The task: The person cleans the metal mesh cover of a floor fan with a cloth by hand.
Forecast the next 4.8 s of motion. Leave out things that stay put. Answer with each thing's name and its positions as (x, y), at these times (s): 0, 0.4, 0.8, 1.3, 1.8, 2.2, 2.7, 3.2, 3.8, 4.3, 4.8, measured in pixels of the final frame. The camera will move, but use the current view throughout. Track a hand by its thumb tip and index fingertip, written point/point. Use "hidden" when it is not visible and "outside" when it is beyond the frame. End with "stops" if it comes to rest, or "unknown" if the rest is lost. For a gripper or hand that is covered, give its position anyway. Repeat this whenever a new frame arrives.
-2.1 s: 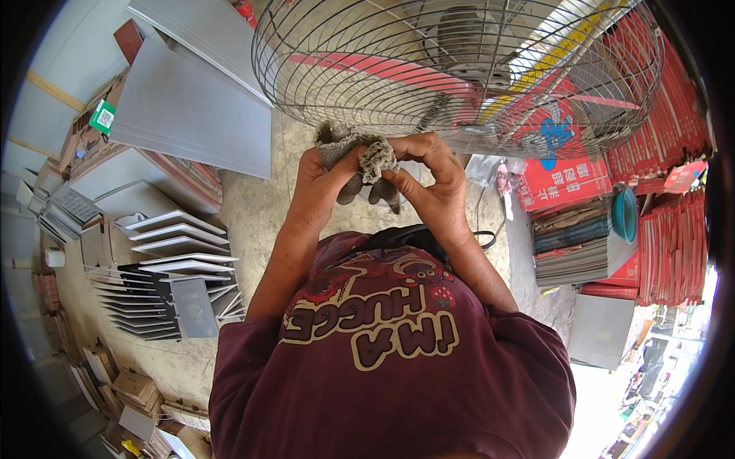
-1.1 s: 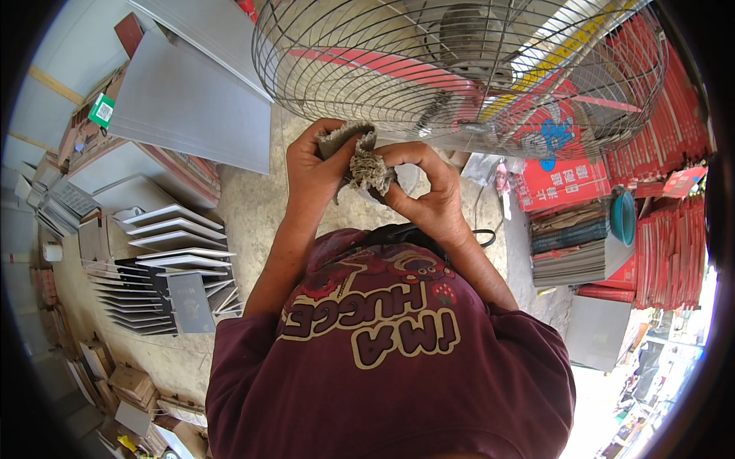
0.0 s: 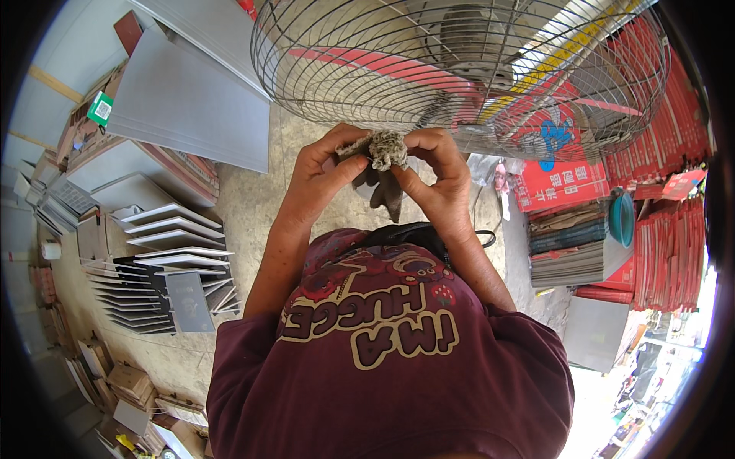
grey-brown cleaning cloth: (382, 163) (375, 164) (374, 176) (368, 173) (365, 164) (381, 120) (342, 159) (348, 164) (372, 130) (355, 169) (372, 154)
left hand: (367, 157)/(374, 145) (354, 141)/(351, 134) (365, 170)/(364, 153) (366, 169)/(357, 143) (375, 183)/(382, 159) (392, 129)/(414, 114) (327, 129)/(356, 130) (340, 142)/(367, 143) (374, 118)/(386, 119) (347, 146)/(361, 148) (395, 166)/(395, 153)
right hand: (398, 169)/(405, 144) (400, 183)/(400, 156) (390, 181)/(397, 159) (376, 203)/(374, 144) (367, 193)/(363, 168) (374, 181)/(367, 147) (343, 175)/(342, 168) (345, 193)/(347, 178) (364, 168)/(371, 155) (354, 186)/(359, 170) (383, 206)/(381, 185)

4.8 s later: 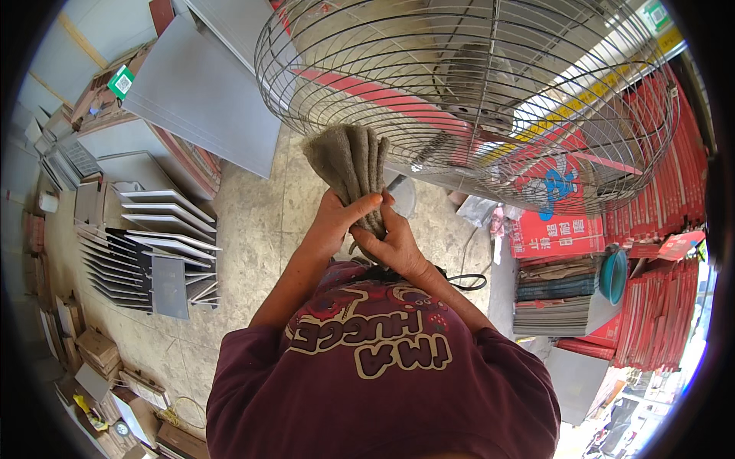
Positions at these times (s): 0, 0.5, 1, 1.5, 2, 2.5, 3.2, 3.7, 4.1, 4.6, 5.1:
grey-brown cleaning cloth: (357, 181) (387, 155) (325, 117) (315, 160) (315, 169) (332, 173) (341, 181) (370, 183) (429, 184) (351, 189) (366, 197)
left hand: (375, 197)/(379, 184) (400, 214)/(409, 179) (331, 138)/(342, 132) (321, 146)/(332, 145) (324, 171)/(333, 172) (341, 204)/(347, 199) (349, 217)/(358, 204) (359, 230)/(372, 209) (392, 229)/(402, 211) (348, 217)/(352, 211) (354, 235)/(358, 229)
right hand: (360, 233)/(363, 212) (361, 227)/(371, 208) (309, 188)/(332, 149) (301, 184)/(316, 172) (325, 185)/(340, 191) (323, 193)/(348, 189) (336, 204)/(360, 191) (364, 198)/(386, 189) (452, 175)/(459, 170) (374, 161)/(381, 167) (377, 187)/(381, 193)

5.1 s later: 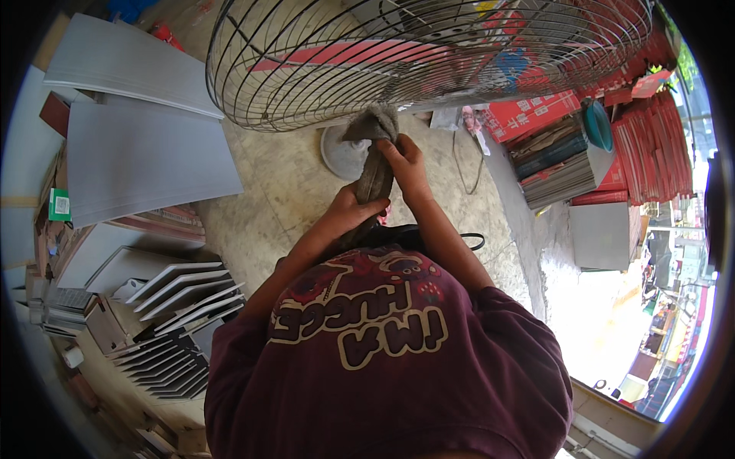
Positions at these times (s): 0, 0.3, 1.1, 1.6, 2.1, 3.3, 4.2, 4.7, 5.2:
grey-brown cleaning cloth: (376, 158) (440, 148) (381, 156) (364, 165) (394, 127) (343, 161) (332, 171) (311, 179) (297, 137)
left hand: (387, 201)/(384, 193) (422, 195)/(415, 179) (392, 174)/(389, 168) (381, 183)/(381, 180) (404, 192)/(400, 165) (360, 187)/(361, 182) (346, 181)/(354, 178) (306, 156)/(317, 160) (309, 171)/(309, 153)
right hand: (381, 143)/(385, 147) (459, 143)/(461, 131) (389, 123)/(392, 123) (360, 132)/(373, 133) (399, 126)/(418, 110) (344, 126)/(339, 128) (339, 155)/(337, 151) (344, 179)/(340, 170) (338, 180)/(332, 173)

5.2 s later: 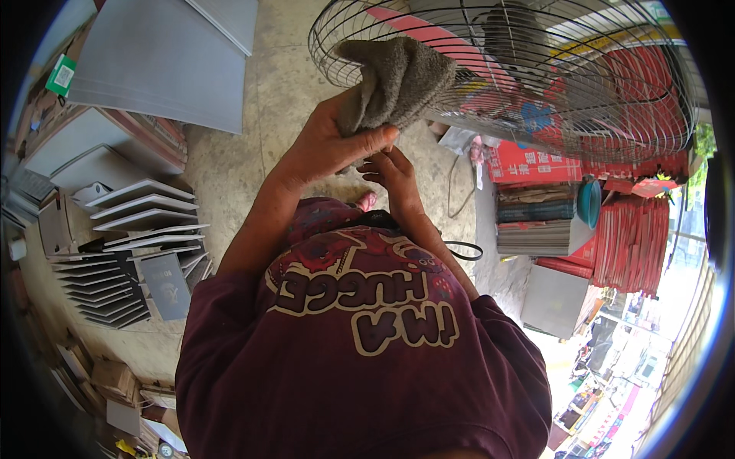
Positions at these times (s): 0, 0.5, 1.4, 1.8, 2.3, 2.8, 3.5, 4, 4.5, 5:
grey-brown cleaning cloth: (388, 92) (328, 136) (386, 143) (389, 119) (355, 131) (364, 156) (393, 145) (391, 155) (396, 143) (410, 144)
left hand: (388, 128)/(390, 112) (336, 118)/(339, 125) (393, 160)/(394, 156) (381, 147)/(385, 133) (366, 139)/(370, 151) (380, 158)/(381, 168) (366, 135)/(392, 132) (398, 145)/(413, 136) (399, 135)/(403, 127) (403, 143)/(415, 141)
right hand: (377, 152)/(370, 144) (374, 156)/(364, 147) (443, 127)/(395, 116) (377, 142)/(374, 125) (359, 114)/(353, 116) (374, 131)/(363, 132) (391, 151)/(382, 132) (408, 157)/(383, 148) (380, 175)/(420, 129) (409, 171)/(438, 143)

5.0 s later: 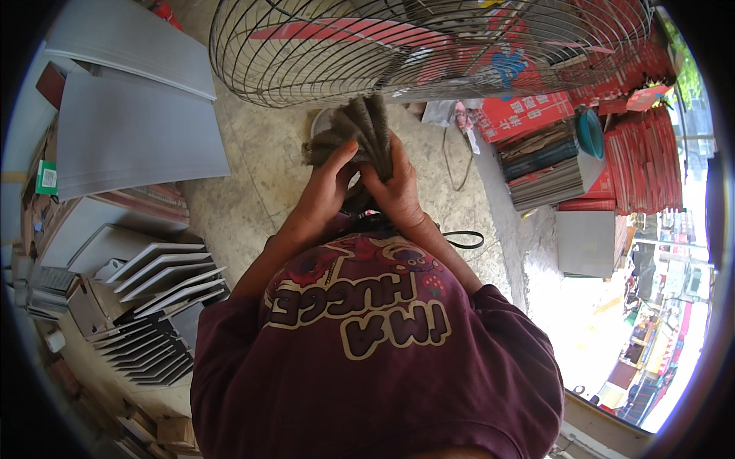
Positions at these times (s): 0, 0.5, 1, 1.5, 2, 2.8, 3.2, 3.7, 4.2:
grey-brown cleaning cloth: (356, 140) (416, 123) (437, 122) (449, 82) (353, 141) (326, 106) (302, 149) (309, 123) (353, 102)
left hand: (345, 142)/(362, 134) (381, 164)/(389, 141) (373, 163)/(381, 147) (367, 163)/(374, 144) (343, 154)/(334, 134) (325, 167)/(317, 122) (300, 145)/(313, 140) (325, 169)/(319, 130) (346, 179)/(344, 132)
right hand: (364, 166)/(383, 128) (426, 102)/(431, 97) (450, 99)/(455, 97) (454, 85)/(478, 67) (362, 124)/(362, 119) (320, 107)/(337, 90) (302, 153)/(312, 129) (307, 132)/(316, 111) (335, 135)/(380, 87)

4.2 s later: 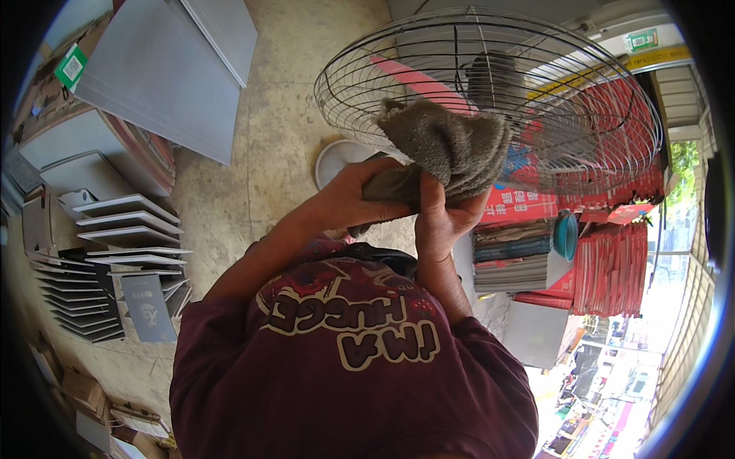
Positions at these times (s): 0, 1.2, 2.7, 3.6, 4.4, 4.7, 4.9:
grey-brown cleaning cloth: (436, 155) (361, 166) (397, 167) (345, 196) (362, 175) (352, 182) (353, 180)
left hand: (402, 213)/(409, 174) (354, 177)/(367, 194) (394, 224)/(394, 209) (372, 207)/(372, 198) (369, 190)/(374, 178) (362, 190)/(366, 172) (362, 186)/(369, 164)
right hand: (424, 175)/(464, 153) (370, 148)/(368, 130) (398, 173)/(400, 148) (387, 176)/(360, 180) (367, 194)/(370, 177) (357, 202)/(355, 186) (358, 204)/(353, 192)

